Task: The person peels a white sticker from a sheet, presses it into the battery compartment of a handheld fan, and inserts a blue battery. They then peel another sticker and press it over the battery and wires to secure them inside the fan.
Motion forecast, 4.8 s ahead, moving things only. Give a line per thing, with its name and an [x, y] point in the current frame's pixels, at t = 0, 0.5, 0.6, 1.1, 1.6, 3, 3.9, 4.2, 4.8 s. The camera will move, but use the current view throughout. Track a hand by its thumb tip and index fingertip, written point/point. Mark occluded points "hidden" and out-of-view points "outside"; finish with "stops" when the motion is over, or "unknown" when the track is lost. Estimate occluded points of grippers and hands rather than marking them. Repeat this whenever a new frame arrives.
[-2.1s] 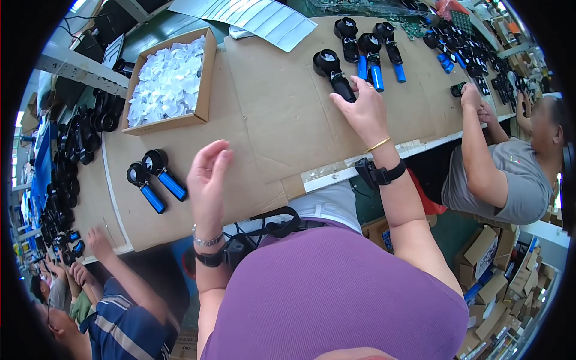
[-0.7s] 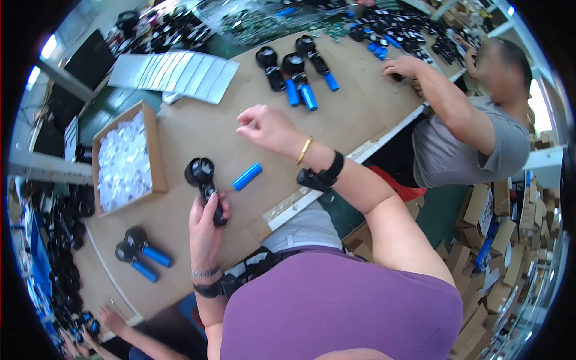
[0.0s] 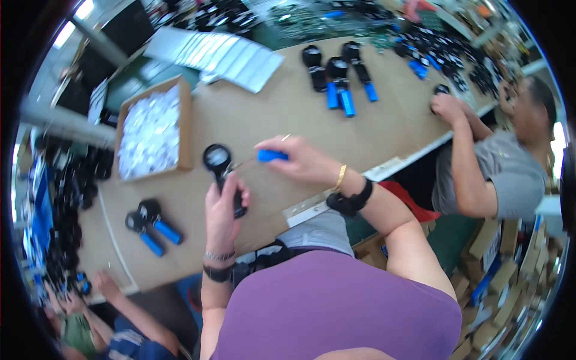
black handheld fan: [224, 177] [226, 187] [228, 187] [221, 177] [243, 170] [229, 155] [225, 152] [236, 144] [228, 155]
long white sticker sheet: [216, 54] [208, 56] [208, 55] [228, 93] [260, 135] [259, 93] [268, 124] [267, 109] [252, 122]
left hand: [227, 175]/[237, 176] [234, 181]/[239, 184] [239, 183]/[242, 184] [235, 172]/[238, 171] [260, 173]/[256, 171] [253, 156]/[244, 156] [245, 146]/[238, 145] [256, 151]/[247, 149] [245, 150]/[239, 151]
right hand: [269, 167]/[257, 153] [259, 69]/[272, 45] [260, 59]/[275, 37] [296, 85]/[280, 82] [305, 122]/[292, 112] [269, 55]/[271, 34] [304, 147]/[302, 125] [276, 149]/[267, 135] [263, 161]/[256, 147]

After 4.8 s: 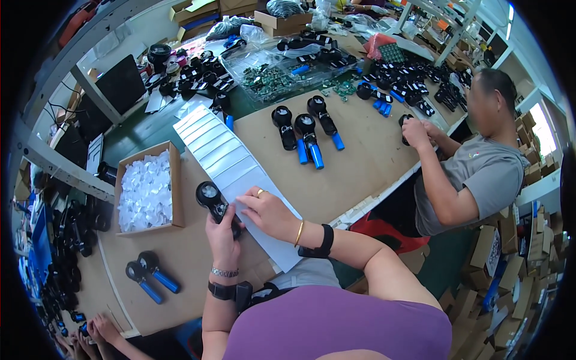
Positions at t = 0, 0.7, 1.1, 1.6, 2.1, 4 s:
black handheld fan: [218, 208] [220, 204] [222, 203] [224, 202] [213, 214] [227, 228]
long white sticker sheet: [236, 178] [241, 181] [244, 178] [248, 173] [242, 199] [242, 199]
white sticker strip: hidden [247, 186] [250, 187] [253, 185] [246, 203] [237, 248]
left hand: [232, 203]/[226, 203] [235, 201]/[229, 202] [235, 199]/[229, 197] [239, 199]/[231, 199] [218, 206]/[224, 209] [216, 223]/[232, 218]
right hand: [247, 212]/[241, 200] [250, 208]/[243, 197] [249, 206]/[248, 196] [247, 204]/[253, 201] [260, 198]/[258, 188] [245, 237]/[240, 233]

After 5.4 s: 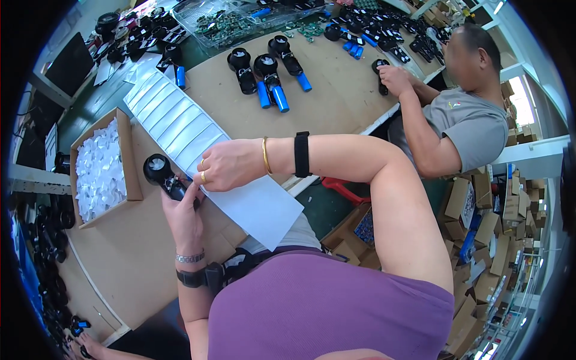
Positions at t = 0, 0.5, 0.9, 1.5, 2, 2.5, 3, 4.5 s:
black handheld fan: [171, 183] [171, 184] [165, 192] [178, 221] [182, 219] stops
long white sticker sheet: [203, 147] [204, 153] [196, 167] [195, 178] stops
white sticker strip: [207, 153] [207, 163] [205, 161] [182, 214] [177, 198] [192, 226] [188, 222] [190, 216]
left hand: [194, 183]/[180, 175] [194, 183]/[179, 176] [181, 187]/[176, 187] [152, 223]/[187, 212] [170, 213]/[192, 213] [170, 212]/[196, 213] [161, 217]/[196, 210] [183, 215]/[192, 211]
right hand: [216, 182]/[215, 178] [217, 180]/[213, 177] [222, 149]/[219, 144] [189, 214]/[182, 209] [184, 199]/[176, 194] [201, 220]/[191, 219] [197, 218]/[191, 218] [186, 204]/[182, 197]

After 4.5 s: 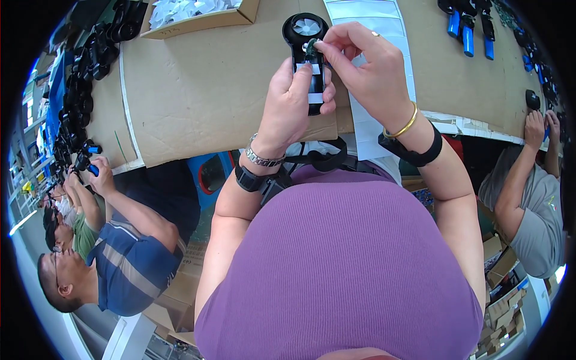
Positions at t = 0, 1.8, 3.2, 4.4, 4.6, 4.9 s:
black handheld fan: [308, 63] [306, 60] [302, 59] [295, 54] stops
white sticker strip: [315, 98] [311, 95] [306, 93] stops
left hand: [308, 61]/[322, 64] [271, 49]/[329, 58] [285, 57]/[309, 59] [258, 45]/[308, 42] [263, 46]/[314, 49] [266, 47]/[317, 53]
right hand: [324, 51]/[326, 40] [314, 72]/[312, 65] [327, 73]/[325, 71] [324, 89]/[317, 82] [322, 99]/[316, 93] [318, 98]/[315, 93]

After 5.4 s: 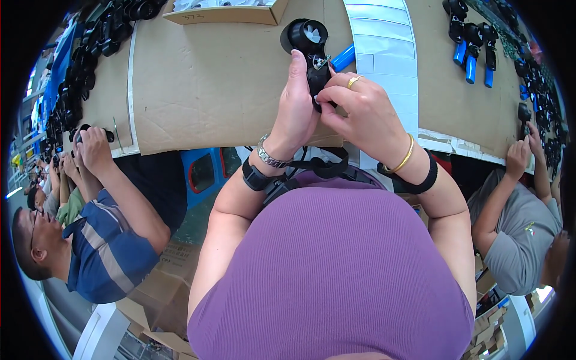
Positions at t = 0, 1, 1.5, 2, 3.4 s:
left hand: [290, 51]/[333, 62] [284, 47]/[329, 60] [279, 54]/[321, 67] [274, 55]/[318, 69] [284, 51]/[333, 69]
right hand: [326, 105]/[327, 99] [331, 95]/[331, 88] outside outside [334, 73]/[330, 61]

